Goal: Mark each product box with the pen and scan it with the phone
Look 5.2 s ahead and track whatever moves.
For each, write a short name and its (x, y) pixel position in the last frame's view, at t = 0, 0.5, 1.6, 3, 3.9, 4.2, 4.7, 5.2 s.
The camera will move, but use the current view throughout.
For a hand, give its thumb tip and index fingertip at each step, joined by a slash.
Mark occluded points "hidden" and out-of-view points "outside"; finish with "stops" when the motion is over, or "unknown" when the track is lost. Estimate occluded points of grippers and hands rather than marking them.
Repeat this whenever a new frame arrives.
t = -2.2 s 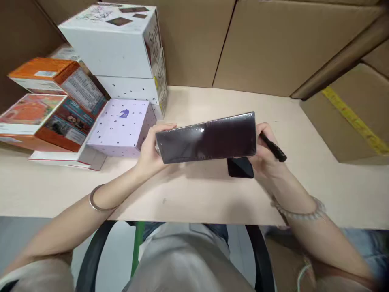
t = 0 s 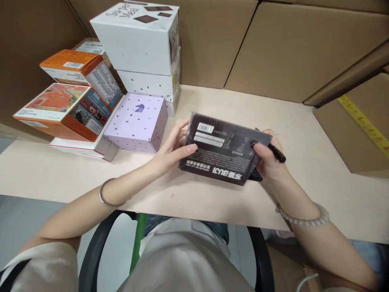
dark brown snack box: (224, 149) (228, 148) (231, 132) (225, 168) (223, 166) (221, 165) (209, 170) (212, 143)
black pen: (271, 146) (278, 145) (284, 144) (278, 137) (252, 131) (290, 148) (262, 138) (257, 131)
left hand: (197, 151)/(195, 119) (201, 161)/(209, 132) (185, 134)/(192, 124) (214, 159)/(207, 135) (210, 156)/(204, 132) (209, 157)/(201, 126) (199, 146)/(194, 125) (196, 137)/(189, 120)
right hand: (251, 142)/(258, 143) (255, 129)/(254, 142) (260, 127)/(257, 138) (250, 119)/(234, 126) (201, 137)/(217, 140) (229, 112)/(230, 122) (227, 142)/(245, 147) unknown

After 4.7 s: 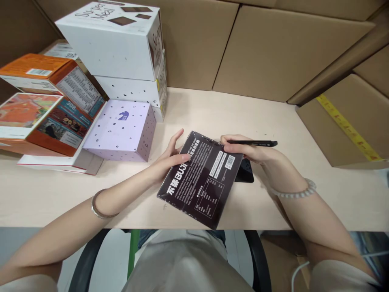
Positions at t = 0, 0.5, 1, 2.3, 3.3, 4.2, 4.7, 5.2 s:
dark brown snack box: (201, 178) (203, 150) (225, 105) (230, 97) stops
black pen: (250, 143) (246, 135) (243, 130) (225, 143) (227, 141) (249, 154) (253, 145) (251, 166)
purple Find Tea box: (121, 130) (121, 130) (121, 130) (121, 128) (180, 141) (184, 141) (198, 144) (206, 144)
left hand: (189, 154)/(184, 130) (186, 145)/(178, 127) (173, 136)/(170, 131) (153, 136)/(140, 115) (171, 140)/(171, 125) (180, 156)/(160, 116) (180, 135)/(180, 146) (191, 173)/(171, 119)

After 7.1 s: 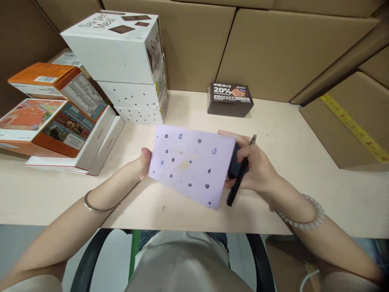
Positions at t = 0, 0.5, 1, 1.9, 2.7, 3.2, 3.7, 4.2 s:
black pen: (241, 171) (260, 190) (279, 176) (239, 182) (241, 185) (256, 188) (326, 191) (325, 155)
purple Find Tea box: (191, 165) (198, 147) (197, 145) (188, 150) (191, 153) (190, 156) (201, 172) (199, 173)
right hand: (216, 183)/(237, 163) (212, 197)/(249, 173) (226, 153)/(240, 157) (211, 164)/(232, 163) (209, 170)/(237, 168) (228, 169)/(242, 168) (238, 152)/(259, 159) (227, 132)/(246, 150)

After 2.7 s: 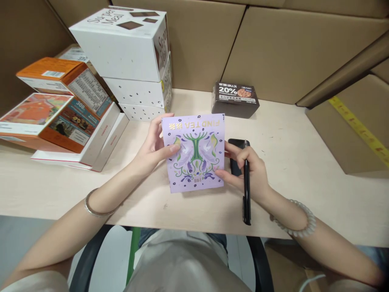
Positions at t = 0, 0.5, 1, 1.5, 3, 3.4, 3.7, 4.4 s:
black pen: (247, 187) (262, 191) (340, 198) (341, 160) (258, 145) (263, 155) stops
purple Find Tea box: (194, 152) (194, 156) (205, 173) (203, 173) (188, 151) (189, 151) (191, 152) (192, 153)
black smartphone: (238, 157) (238, 157) (238, 157) (238, 157) (238, 157) (230, 153) (232, 149) (267, 140)
left hand: (180, 148)/(170, 116) (179, 161)/(168, 123) (190, 165)/(182, 132) (191, 161)/(181, 132) (174, 131)/(172, 126) (175, 131)/(173, 125) (174, 133)/(174, 125) (177, 133)/(177, 126)
right hand: (213, 171)/(241, 169) (233, 170)/(246, 169) (245, 154)/(266, 161) (235, 132)/(252, 151) (252, 145)/(254, 146) (222, 166)/(237, 156) (226, 162)/(234, 145) (240, 164)/(264, 124)

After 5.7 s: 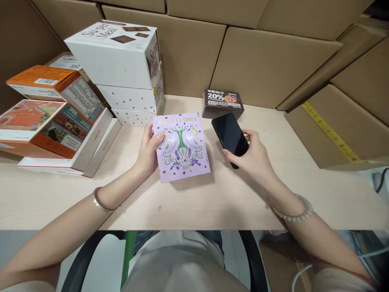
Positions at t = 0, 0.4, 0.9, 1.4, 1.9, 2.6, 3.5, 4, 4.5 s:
purple Find Tea box: (181, 148) (181, 148) (181, 149) (191, 151) (274, 106) (258, 109) (256, 103) stops
black smartphone: (230, 138) (217, 144) (215, 147) (221, 150) stops
white chocolate Super Meal box: (115, 52) (115, 52) (115, 52) (115, 52) (115, 52) (115, 52) (115, 52) (116, 54) (167, 69)
left hand: (163, 131)/(162, 125) (162, 131)/(160, 125) (161, 131)/(159, 127) (161, 136)/(166, 129) (167, 133)/(169, 132) (173, 137)/(174, 138) (167, 135)/(152, 119) (77, 43)/(86, 46) (129, 93)/(132, 91)
right hand: (223, 151)/(238, 131) (210, 157)/(224, 141) (208, 151)/(220, 143) (204, 156)/(199, 140) (293, 106)/(287, 104) (273, 103)/(268, 108) (222, 119)/(223, 100) unknown

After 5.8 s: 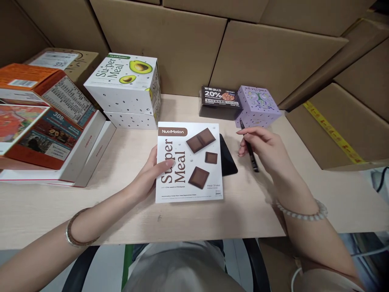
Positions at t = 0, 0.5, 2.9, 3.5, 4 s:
black pen: (249, 146) (286, 121) (240, 135) (235, 140) (230, 134)
white chocolate Super Meal box: (189, 162) (192, 165) (194, 148) (189, 152) (188, 157)
right hand: (242, 135)/(239, 133) (263, 88)/(247, 112) (207, 140)/(226, 122) (204, 146)/(219, 128) (206, 140)/(217, 125)

